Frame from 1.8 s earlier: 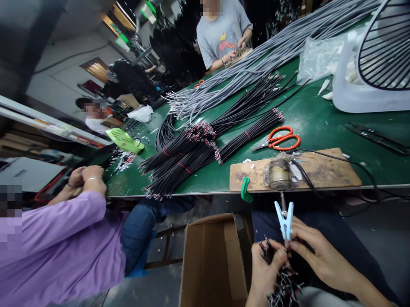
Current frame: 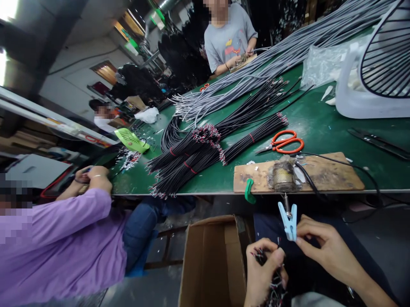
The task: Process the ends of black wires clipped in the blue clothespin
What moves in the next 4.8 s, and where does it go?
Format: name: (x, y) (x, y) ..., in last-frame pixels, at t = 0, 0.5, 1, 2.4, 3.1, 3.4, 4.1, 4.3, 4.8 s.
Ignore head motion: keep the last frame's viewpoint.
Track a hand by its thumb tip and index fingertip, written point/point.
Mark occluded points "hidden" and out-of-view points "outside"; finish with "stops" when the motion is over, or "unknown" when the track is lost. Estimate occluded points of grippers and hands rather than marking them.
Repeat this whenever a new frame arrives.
bundle of black wires: (274, 280) (280, 281) (283, 281) (286, 278) (281, 280) (285, 281) (282, 285) (284, 285) (285, 287)
left hand: (284, 251)/(279, 259) (285, 255)/(287, 263) (294, 261)/(288, 259) (297, 253)/(285, 249) (285, 252)/(284, 257) (286, 251)/(286, 259) (285, 252)/(282, 267) (287, 252)/(287, 266) (286, 254)/(291, 268)
right hand: (290, 238)/(293, 248) (288, 246)/(289, 257) (294, 248)/(295, 258) (282, 242)/(286, 251) (288, 243)/(289, 253) (292, 242)/(293, 252) (288, 247)/(285, 253) (294, 249)/(292, 253) (303, 244)/(300, 244)

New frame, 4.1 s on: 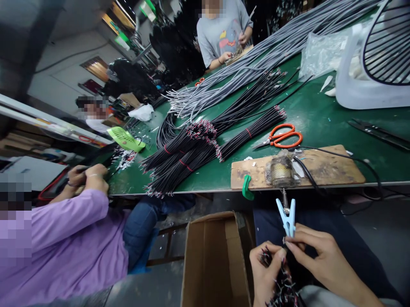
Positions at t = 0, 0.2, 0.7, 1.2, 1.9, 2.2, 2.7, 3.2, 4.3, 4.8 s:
bundle of black wires: (281, 280) (283, 281) (284, 282) (283, 282) (281, 283) (280, 280) (277, 269) (276, 256) (280, 273) (278, 274)
left hand: (284, 248)/(281, 262) (286, 248)/(286, 261) (285, 250)/(290, 262) (288, 258)/(285, 260) (287, 264)/(286, 264) (286, 255)/(284, 261) (291, 260)/(287, 252) (295, 245)/(292, 245) (280, 246)/(283, 254) (283, 248)/(282, 256)
right hand: (287, 242)/(285, 249) (294, 244)/(291, 248) (302, 239)/(299, 239) (293, 246)/(294, 259) (300, 235)/(303, 246) (292, 248)/(296, 260) (293, 206)/(279, 215) (292, 200)/(278, 214) (281, 236)/(280, 239) (287, 236)/(286, 244)

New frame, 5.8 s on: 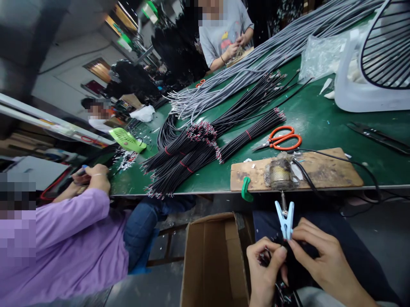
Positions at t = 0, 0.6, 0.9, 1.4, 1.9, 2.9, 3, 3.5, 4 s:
bundle of black wires: (279, 280) (280, 281) (277, 279) (278, 280) (278, 278) (271, 257) (270, 258) (278, 272) (280, 278)
left hand: (283, 248)/(283, 261) (285, 248)/(284, 261) (281, 247)/(282, 260) (283, 253)/(286, 254) (283, 250)/(285, 254) (287, 249)/(284, 246) (287, 249)/(284, 248) (288, 249)/(283, 246) (286, 255)/(285, 256)
right hand: (290, 239)/(289, 248) (290, 239)/(290, 248) (288, 239)/(288, 247) (288, 241)/(288, 250) (290, 241)/(293, 251) (292, 202)/(277, 220) (296, 201)/(280, 219) (290, 244)/(291, 247) (279, 235)/(282, 243)

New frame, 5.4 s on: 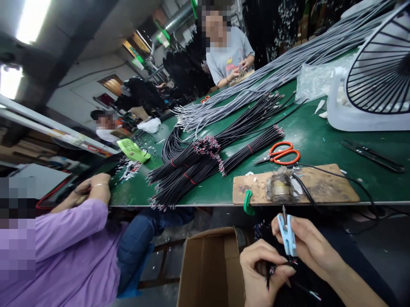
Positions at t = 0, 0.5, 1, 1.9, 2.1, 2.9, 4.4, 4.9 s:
bundle of black wires: (272, 275) (270, 274) (279, 300) (275, 276) (276, 276) (275, 297) (277, 295) (274, 278)
left hand: (295, 270)/(289, 266) (295, 271)/(288, 267) (292, 274)/(281, 273) (292, 266)/(291, 265) (294, 267)/(292, 266) (283, 268)/(284, 277) (291, 281)/(286, 276) (293, 265)/(290, 264)
right hand: (287, 217)/(275, 230) (296, 223)/(283, 230) (275, 258)/(277, 266) (285, 217)/(278, 233) (293, 214)/(279, 227) (282, 256)/(288, 268) (290, 243)/(289, 253) (287, 221)/(281, 238)

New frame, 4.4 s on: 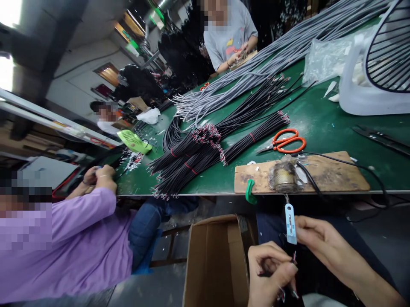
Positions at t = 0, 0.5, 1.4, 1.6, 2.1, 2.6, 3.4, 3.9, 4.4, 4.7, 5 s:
bundle of black wires: (279, 280) (276, 264) (283, 282) (281, 285) (282, 287) stops
left hand: (293, 267)/(288, 262) (296, 253)/(293, 251) (301, 265)/(287, 253) (287, 259)/(284, 260) (287, 261)/(292, 262) (284, 255)/(294, 269) (285, 252)/(297, 268) (285, 251)/(297, 269) (285, 249)/(297, 268) (284, 248)/(299, 266) (281, 246)/(295, 264)
right hand: (294, 231)/(291, 240) (291, 210)/(284, 226) (283, 248)/(286, 254) (288, 246)/(292, 256) (296, 248)/(297, 262) (297, 250)/(292, 256) (299, 246)/(300, 258) (300, 246)/(301, 260) (305, 248)/(297, 243) (303, 252)/(294, 247) (298, 248)/(294, 245)

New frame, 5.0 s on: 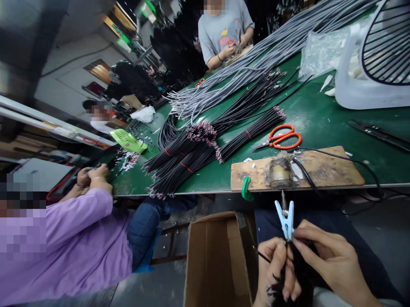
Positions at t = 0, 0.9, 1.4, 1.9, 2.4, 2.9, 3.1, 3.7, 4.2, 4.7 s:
bundle of black wires: (278, 284) (274, 269) (269, 253) (268, 260) (280, 276) (281, 276) stops
left hand: (278, 242)/(292, 259) (301, 270)/(298, 261) (291, 248)/(291, 248) (290, 251)/(285, 257) (282, 250)/(282, 259) (279, 250)/(283, 262) (280, 249)/(285, 263) (276, 243)/(284, 266) (278, 241)/(284, 263) (280, 243)/(286, 263)
right hand: (295, 243)/(291, 241) (295, 227)/(295, 243) (287, 203)/(276, 218) (296, 218)/(290, 222) (284, 242)/(295, 255) (289, 243)/(288, 252) (292, 245)/(288, 251) (293, 245)/(288, 250) (295, 251)/(291, 251) (295, 245)/(291, 249)

